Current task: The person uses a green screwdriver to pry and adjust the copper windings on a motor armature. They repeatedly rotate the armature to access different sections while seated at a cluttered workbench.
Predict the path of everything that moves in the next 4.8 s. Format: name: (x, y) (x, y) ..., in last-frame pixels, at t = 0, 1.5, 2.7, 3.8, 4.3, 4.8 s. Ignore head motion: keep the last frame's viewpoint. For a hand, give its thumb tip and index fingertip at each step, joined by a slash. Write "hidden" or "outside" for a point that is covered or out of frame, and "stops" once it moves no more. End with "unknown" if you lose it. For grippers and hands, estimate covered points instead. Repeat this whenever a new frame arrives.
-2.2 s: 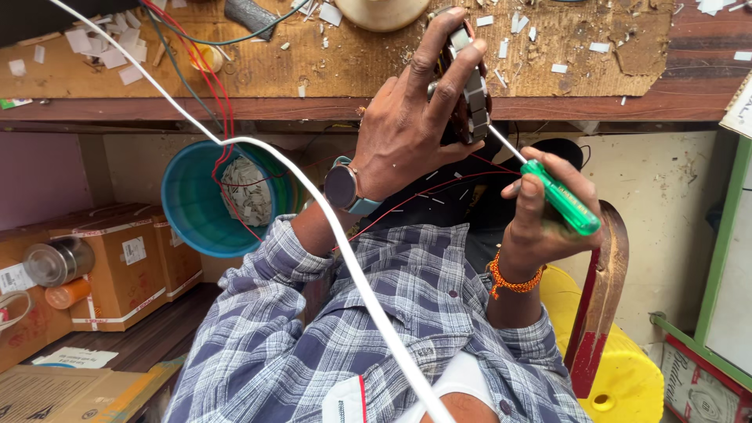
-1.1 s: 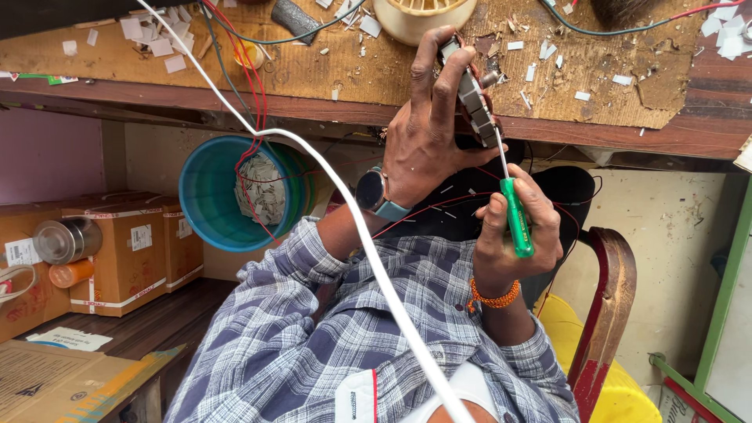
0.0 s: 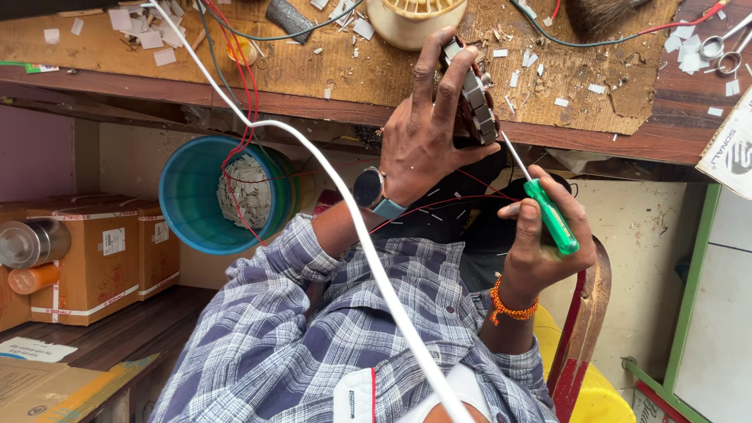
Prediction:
motor armature with copper windings: (475, 92) (480, 90) (489, 98) (496, 95) (487, 89) (478, 96)
green-handled screwdriver: (539, 197) (543, 209) (536, 195) (570, 128) (628, 184) (600, 208)
left hand: (498, 151)/(468, 52) (491, 158)/(489, 50) (494, 157)/(494, 71) (489, 154)/(510, 75) (491, 175)/(489, 50) (493, 164)/(490, 63)
right hand: (530, 199)/(548, 179) (538, 212)/(550, 187) (527, 190)/(540, 170) (544, 121)/(558, 101) (617, 167)/(629, 152) (594, 207)/(610, 181)

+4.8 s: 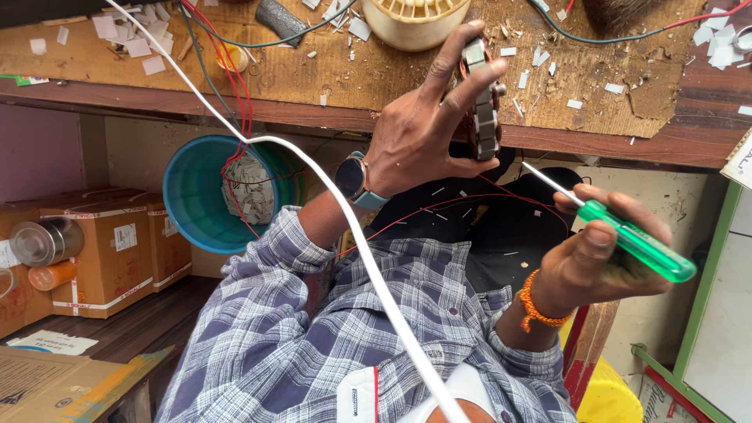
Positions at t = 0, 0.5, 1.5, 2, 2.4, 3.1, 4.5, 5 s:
motor armature with copper windings: (482, 100) (484, 102) (507, 103) (504, 102) (493, 101) (493, 101) (506, 102) (509, 101)
green-handled screwdriver: (609, 223) (542, 207) (585, 187) (586, 203) (578, 203) (571, 210) (570, 195) (586, 163)
left hand: (498, 169)/(493, 69) (506, 162)/(486, 59) (504, 167)/(524, 76) (501, 191)/(524, 72) (506, 173)/(507, 35) (495, 164)/(498, 64) (495, 157)/(511, 71) (493, 163)/(525, 83)
right hand: (602, 224)/(621, 193) (527, 205)/(549, 186) (564, 169)/(592, 149) (588, 210)/(591, 183) (581, 209)/(584, 180) (572, 218)/(579, 189) (545, 174)/(565, 159) (560, 151)/(576, 131)

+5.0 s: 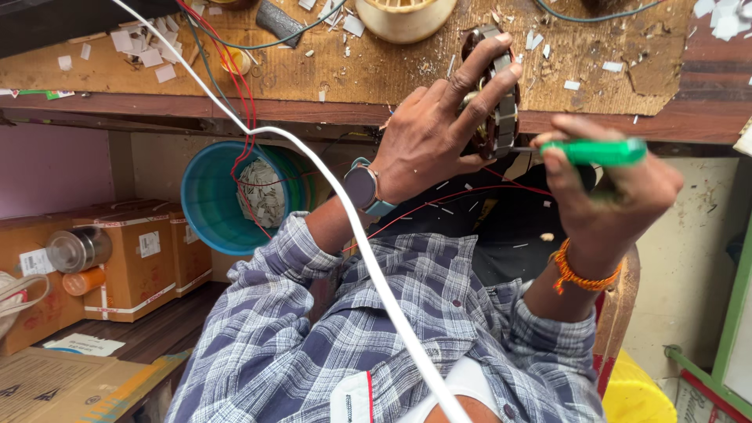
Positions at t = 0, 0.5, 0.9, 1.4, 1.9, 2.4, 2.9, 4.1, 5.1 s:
motor armature with copper windings: (497, 94) (469, 98) (466, 91) (467, 95) (487, 87) (491, 88) (490, 92) (496, 99) (497, 97)
green-handled screwdriver: (576, 152) (611, 191) (569, 206) (521, 199) (543, 189) (548, 191) (615, 199) (571, 194) (587, 183)
left hand: (488, 157)/(509, 75) (494, 165)/(458, 46) (493, 160)/(460, 49) (495, 156)/(455, 37) (493, 152)/(480, 49) (493, 154)/(480, 48) (491, 157)/(488, 49) (493, 167)/(512, 80) (487, 163)/(520, 75)
right hand: (548, 141)/(565, 121) (605, 188)/(612, 163) (553, 209)/(582, 188) (505, 193)/(526, 180) (526, 176)/(542, 165) (529, 183)/(554, 170) (607, 202)/(630, 190) (551, 179)/(572, 165) (558, 162)/(577, 151)

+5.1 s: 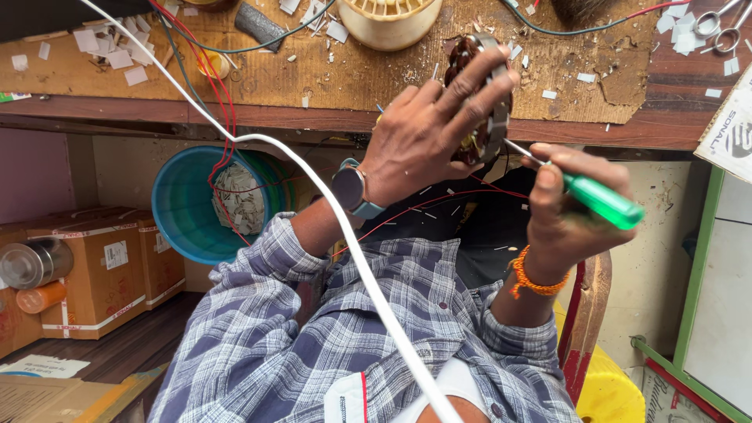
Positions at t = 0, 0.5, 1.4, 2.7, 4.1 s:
motor armature with copper windings: (484, 101) (475, 99) (468, 84) (469, 100) (464, 112)
green-handled screwdriver: (573, 183) (561, 197) (605, 171) (542, 191) (518, 207)
left hand: (474, 165)/(507, 80) (479, 177)/(491, 64) (467, 154)/(462, 46) (473, 167)/(459, 47) (475, 174)/(458, 74)
right hand: (546, 163)/(563, 152) (555, 202)/(565, 183) (646, 183)/(615, 164) (518, 181)/(547, 174) (503, 198)/(527, 193)

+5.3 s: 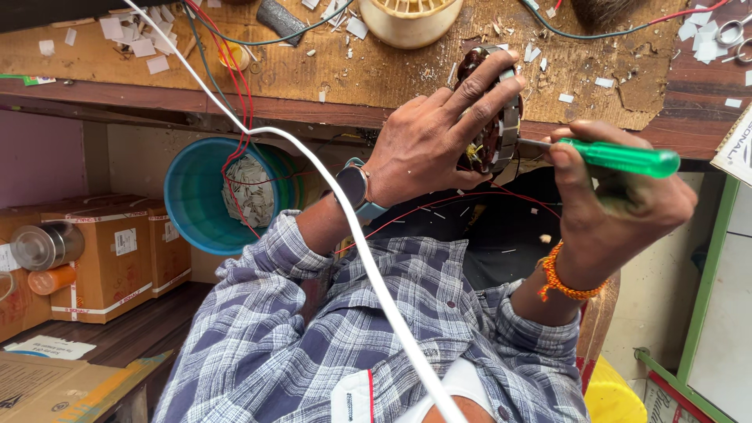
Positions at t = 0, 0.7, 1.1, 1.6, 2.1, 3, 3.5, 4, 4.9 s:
motor armature with copper windings: (495, 115) (499, 116) (493, 118) (494, 121) (492, 111) (505, 124) (510, 108) (718, 167) (666, 177)
green-handled screwdriver: (595, 153) (660, 171) (596, 178) (620, 139) (620, 180) (641, 165) (578, 125) hidden hidden
left hand: (475, 177)/(517, 78) (497, 190)/(525, 85) (497, 188)/(491, 50) (490, 194)/(508, 69) (514, 184)/(499, 53) (461, 165)/(526, 99) (456, 116)/(496, 40) (415, 207)/(397, 42) (538, 215)/(587, 110)
right hand: (560, 132)/(586, 117) (643, 162)/(661, 138) (571, 169)/(598, 146) (578, 125)/(598, 109) (618, 178)/(607, 160) (620, 144)/(622, 135) (560, 107)/(580, 73) outside/(739, 108) (659, 146)/(649, 98)

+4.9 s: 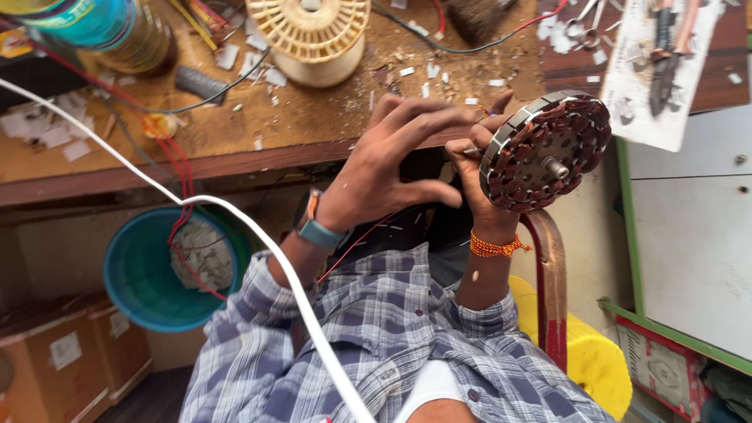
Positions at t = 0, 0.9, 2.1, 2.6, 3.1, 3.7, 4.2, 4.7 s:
motor armature with copper windings: (545, 153) (468, 176) (457, 182) (467, 174) (456, 181) (469, 177) (463, 179) (497, 195)
left hand: (454, 208)/(460, 115) (404, 207)/(410, 158) (429, 231)/(396, 177) (417, 211)/(397, 180) (407, 167)/(402, 157) (412, 192)/(402, 157) (412, 179)/(365, 124) (400, 216)/(357, 144)
right hand: (532, 130)/(513, 96) (457, 176)/(432, 150) (450, 183)/(422, 157) (414, 188)/(419, 158) (449, 175)/(425, 155) (478, 175)/(447, 157) (466, 174)/(442, 159) (518, 162)/(480, 126)

